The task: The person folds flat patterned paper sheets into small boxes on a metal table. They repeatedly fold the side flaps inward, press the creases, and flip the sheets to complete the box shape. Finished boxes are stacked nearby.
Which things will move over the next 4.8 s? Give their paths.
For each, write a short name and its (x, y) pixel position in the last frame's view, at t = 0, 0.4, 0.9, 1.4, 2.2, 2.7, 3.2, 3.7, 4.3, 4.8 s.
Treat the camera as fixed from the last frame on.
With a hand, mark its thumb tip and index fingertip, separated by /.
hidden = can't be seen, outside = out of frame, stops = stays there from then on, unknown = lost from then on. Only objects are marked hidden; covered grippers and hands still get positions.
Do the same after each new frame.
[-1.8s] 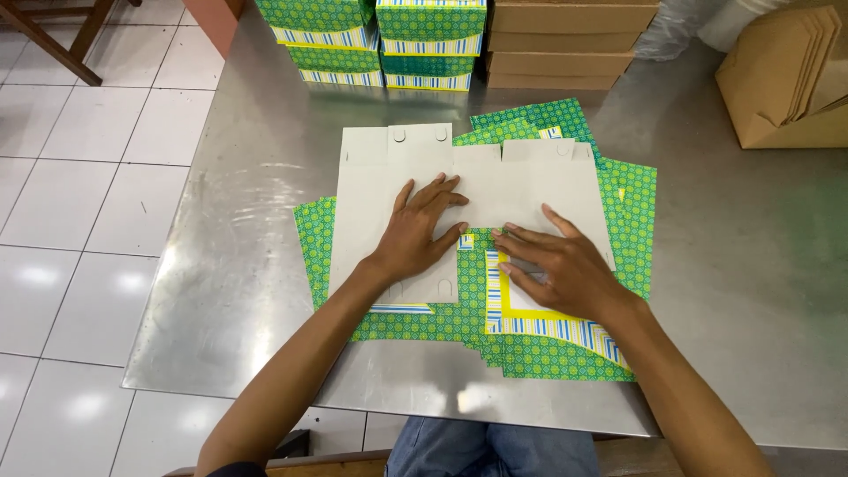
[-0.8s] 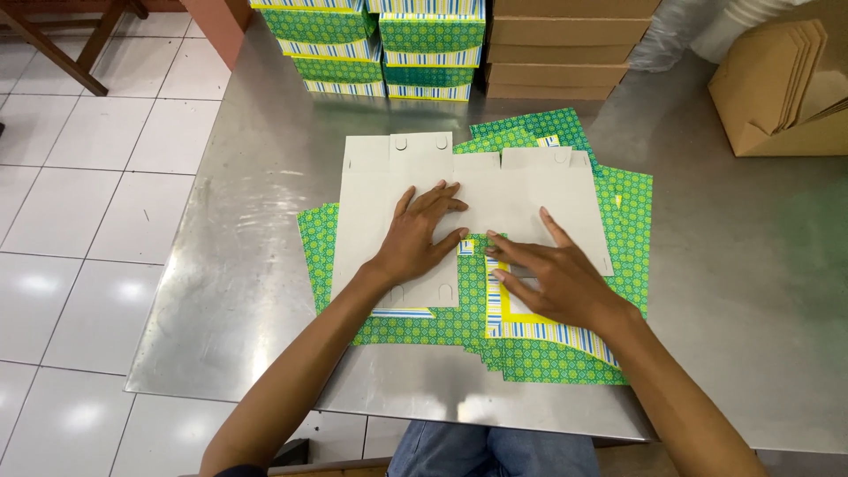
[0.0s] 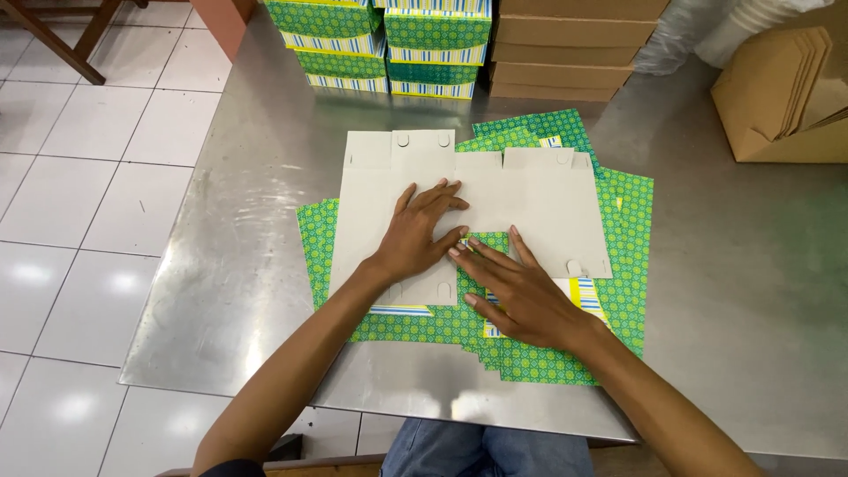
green patterned box blank with grey back: (470, 212) (472, 213) (472, 213) (486, 246) (488, 262) stops
left hand: (465, 230)/(467, 209) (465, 230)/(468, 208) (465, 230)/(468, 208) (479, 266)/(484, 228) (485, 279)/(489, 233) (483, 265)/(492, 208) (485, 266)/(493, 232) stops
right hand: (466, 297)/(448, 251) (504, 269)/(495, 240) (471, 296)/(453, 265) (515, 255)/(507, 244) (510, 224)/(513, 200) (509, 226)/(514, 220) (527, 218)/(523, 198) (489, 212)/(530, 159) (499, 217)/(527, 152) (510, 222)/(520, 154)

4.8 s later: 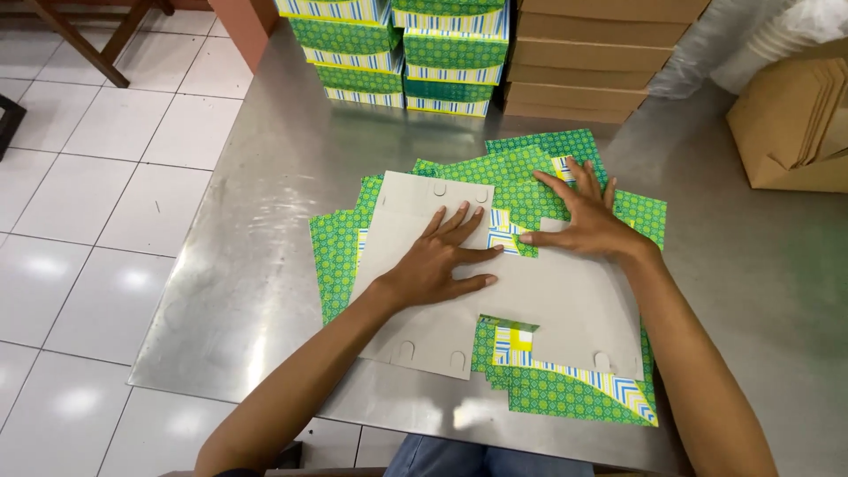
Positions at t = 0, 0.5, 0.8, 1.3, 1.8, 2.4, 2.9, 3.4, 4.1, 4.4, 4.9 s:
green patterned box blank with grey back: (496, 284) (499, 283) (497, 285) (498, 280) (512, 192) (513, 257) (513, 289) (514, 304) stops
left hand: (495, 281)/(500, 254) (495, 280)/(501, 253) (495, 281)/(501, 253) (495, 248)/(501, 225) (540, 119)/(564, 109) (493, 304)/(502, 299) (497, 354)/(504, 346) (486, 370)/(481, 382) (516, 340)/(521, 301) (523, 338)/(535, 251) (516, 338)/(509, 285)
right hand: (520, 241)/(532, 173) (489, 237)/(536, 172) (507, 239)/(534, 172) (543, 228)/(547, 179) (579, 177)/(602, 124) (536, 320)/(541, 279) (515, 250)/(509, 224) (526, 254)/(533, 248) (530, 257)/(532, 239) (534, 260)/(533, 253) (535, 258)/(530, 264)

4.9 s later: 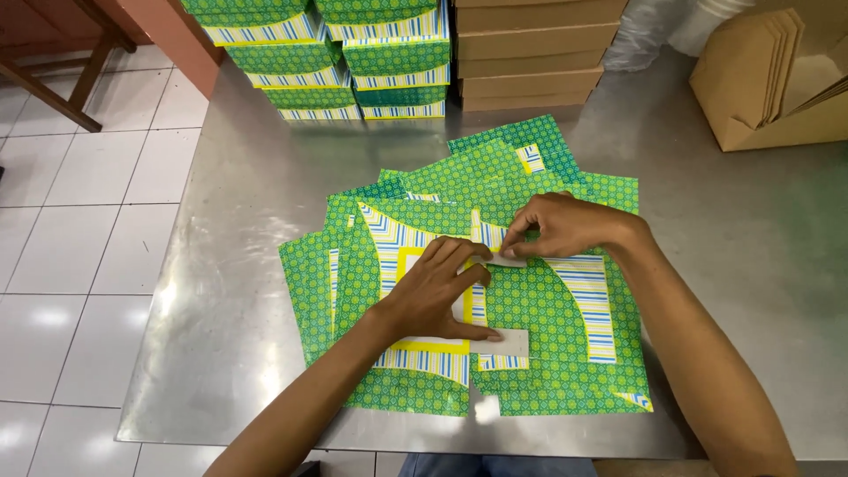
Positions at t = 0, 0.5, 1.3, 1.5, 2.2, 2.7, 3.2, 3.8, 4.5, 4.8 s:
left hand: (497, 339)/(485, 286) (496, 341)/(488, 287) (498, 342)/(497, 280) (501, 345)/(499, 281) (499, 348)/(500, 281) (497, 343)/(501, 279) (496, 344)/(501, 279) (496, 343)/(497, 282) (499, 342)/(502, 280) (495, 357)/(503, 281)
right hand: (506, 255)/(503, 261) (497, 263)/(495, 187) (496, 260)/(492, 180) (478, 254)/(487, 177) (489, 257)/(491, 177) (511, 262)/(498, 181) (476, 256)/(488, 177) (496, 264)/(498, 181) (483, 263)/(496, 176) (474, 252)/(497, 178)

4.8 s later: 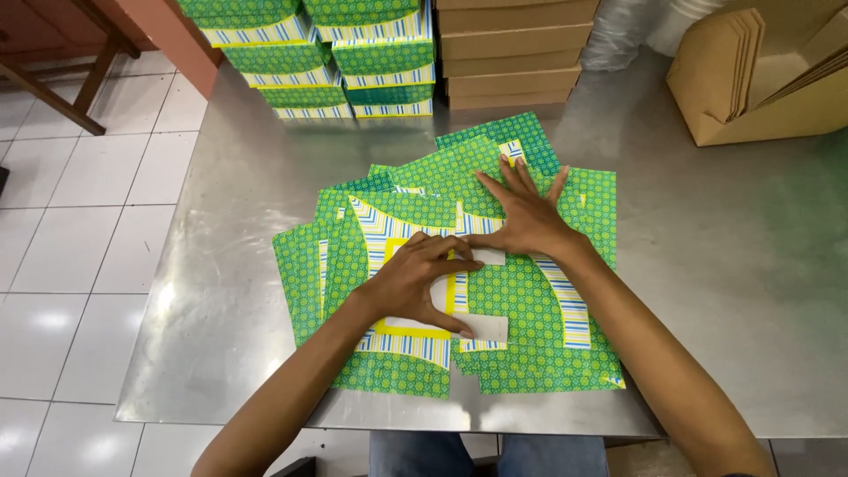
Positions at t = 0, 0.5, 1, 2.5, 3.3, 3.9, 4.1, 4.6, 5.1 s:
green patterned box blank with grey back: (470, 290) (471, 285) (468, 261) stops
left hand: (471, 339)/(481, 268) (470, 335)/(481, 265) (469, 294)/(473, 242) (469, 292)/(472, 242) (468, 291)/(470, 241) (467, 291)/(471, 241) (467, 292)/(471, 241) (469, 289)/(468, 233) (455, 241)/(461, 218)
right hand: (456, 242)/(479, 173) (492, 250)/(508, 190) (477, 311)/(481, 213) (472, 308)/(493, 203) (487, 309)/(501, 206) (466, 311)/(485, 210) (453, 311)/(473, 215) (476, 312)/(488, 248) (492, 304)/(497, 295)

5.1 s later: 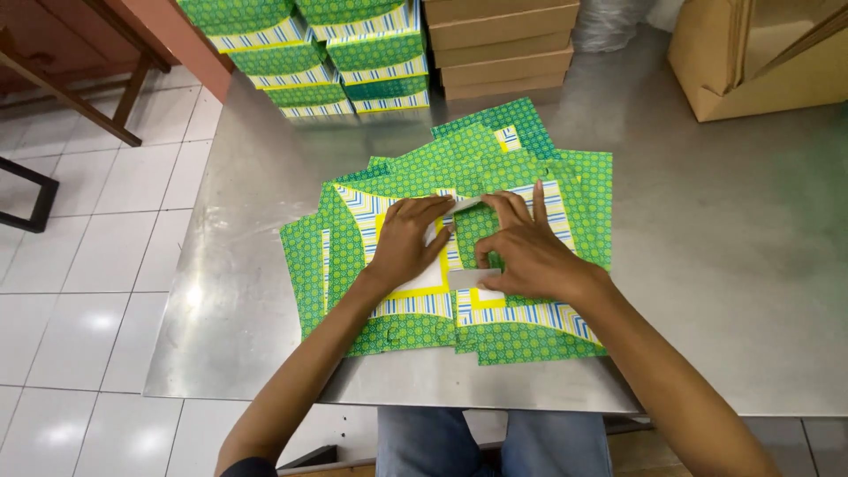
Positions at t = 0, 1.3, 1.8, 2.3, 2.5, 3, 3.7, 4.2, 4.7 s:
green patterned box blank with grey back: (461, 244) (491, 241) (482, 292) (483, 270) (485, 264) (494, 250) (488, 246) stops
left hand: (449, 228)/(455, 205) (465, 324)/(468, 316) (460, 335)/(459, 332) (478, 311)/(480, 309) (486, 299)/(488, 296) (456, 357)/(463, 280) (424, 336)/(428, 311) (422, 265)/(421, 264) (429, 259)/(431, 252)
right hand: (484, 286)/(488, 277) (488, 222)/(471, 228) (545, 215)/(525, 227) (510, 233)/(507, 228) (507, 231)/(502, 230) (513, 206)/(504, 185) (472, 235)/(463, 213) (483, 228)/(468, 208) (485, 218)/(469, 198)

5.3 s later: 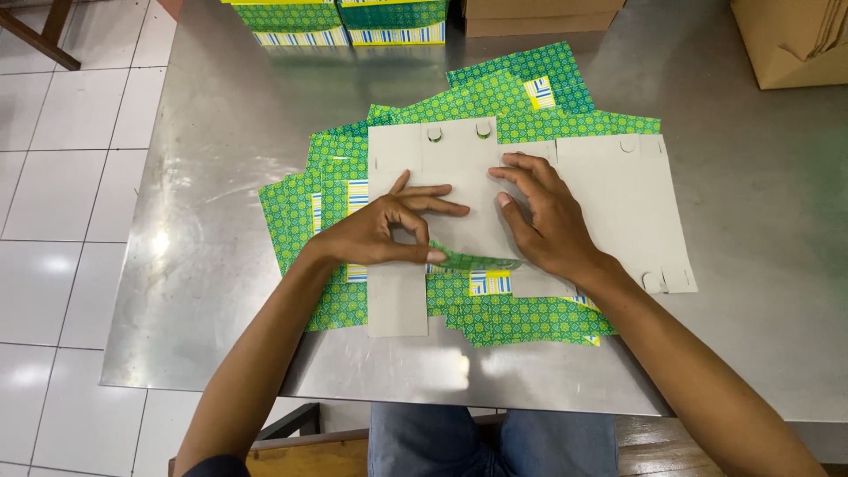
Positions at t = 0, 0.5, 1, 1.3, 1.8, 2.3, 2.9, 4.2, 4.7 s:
left hand: (444, 264)/(432, 264) (449, 236)/(462, 209) (454, 243)/(459, 233) stops
right hand: (504, 197)/(491, 174) (512, 192)/(496, 171) (486, 274)/(488, 179) (456, 272)/(482, 175) (448, 270)/(488, 171) (506, 264)/(540, 154) (484, 269)/(510, 163) (503, 269)/(531, 159) (460, 267)/(496, 166)

